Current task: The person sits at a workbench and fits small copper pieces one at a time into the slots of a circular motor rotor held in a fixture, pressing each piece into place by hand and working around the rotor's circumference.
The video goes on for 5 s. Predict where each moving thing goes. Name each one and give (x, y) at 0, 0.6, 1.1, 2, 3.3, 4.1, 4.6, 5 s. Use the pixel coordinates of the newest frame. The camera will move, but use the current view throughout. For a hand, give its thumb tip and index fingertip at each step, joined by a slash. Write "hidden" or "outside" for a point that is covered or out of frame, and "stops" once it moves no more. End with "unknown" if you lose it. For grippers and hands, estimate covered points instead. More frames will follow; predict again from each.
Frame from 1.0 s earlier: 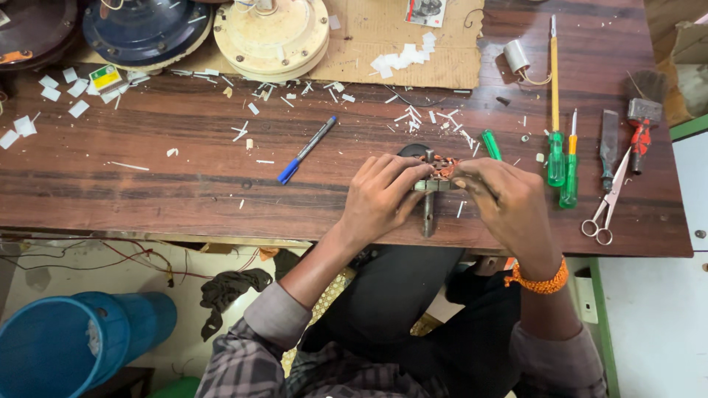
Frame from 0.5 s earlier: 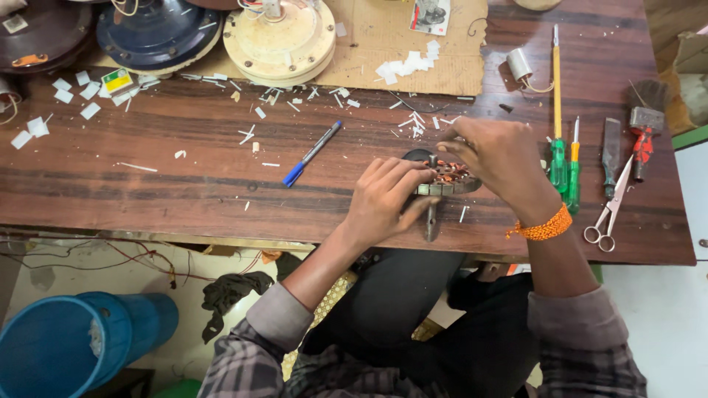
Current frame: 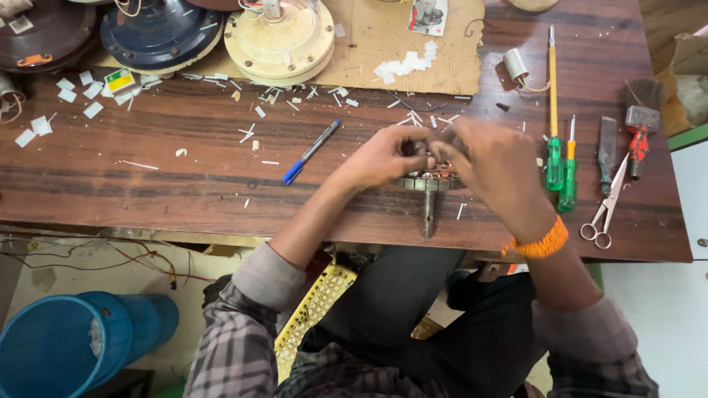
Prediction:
thin dark-handled needle tool: (458, 144) (443, 212) (492, 216) (461, 137) (493, 221) (489, 185) (481, 186) (478, 163)
left hand: (436, 165)/(435, 152) (423, 178)/(432, 161) (421, 190)/(429, 167) (437, 187)/(425, 165) (426, 192)/(435, 166) (428, 193)/(431, 170) stops
right hand: (434, 149)/(450, 140) (427, 223)/(426, 215) (473, 206)/(473, 197) (442, 140)/(450, 132) (471, 214)/(477, 208) (462, 177)/(465, 169) (458, 179)/(458, 170) (452, 161)/(456, 154)

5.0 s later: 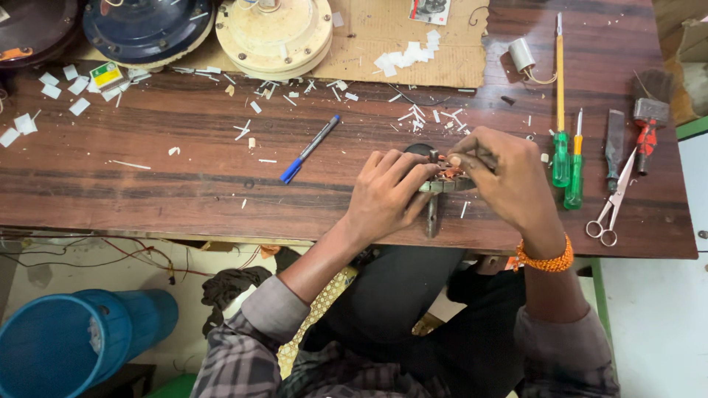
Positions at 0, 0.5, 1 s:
thin dark-handled needle tool: (482, 159) (485, 143) (465, 119)
left hand: (432, 191)/(433, 169) (431, 191)/(432, 168) (444, 159)/(434, 127)
right hand: (456, 157)/(460, 150) (457, 141)/(466, 137) (446, 121)/(459, 116)

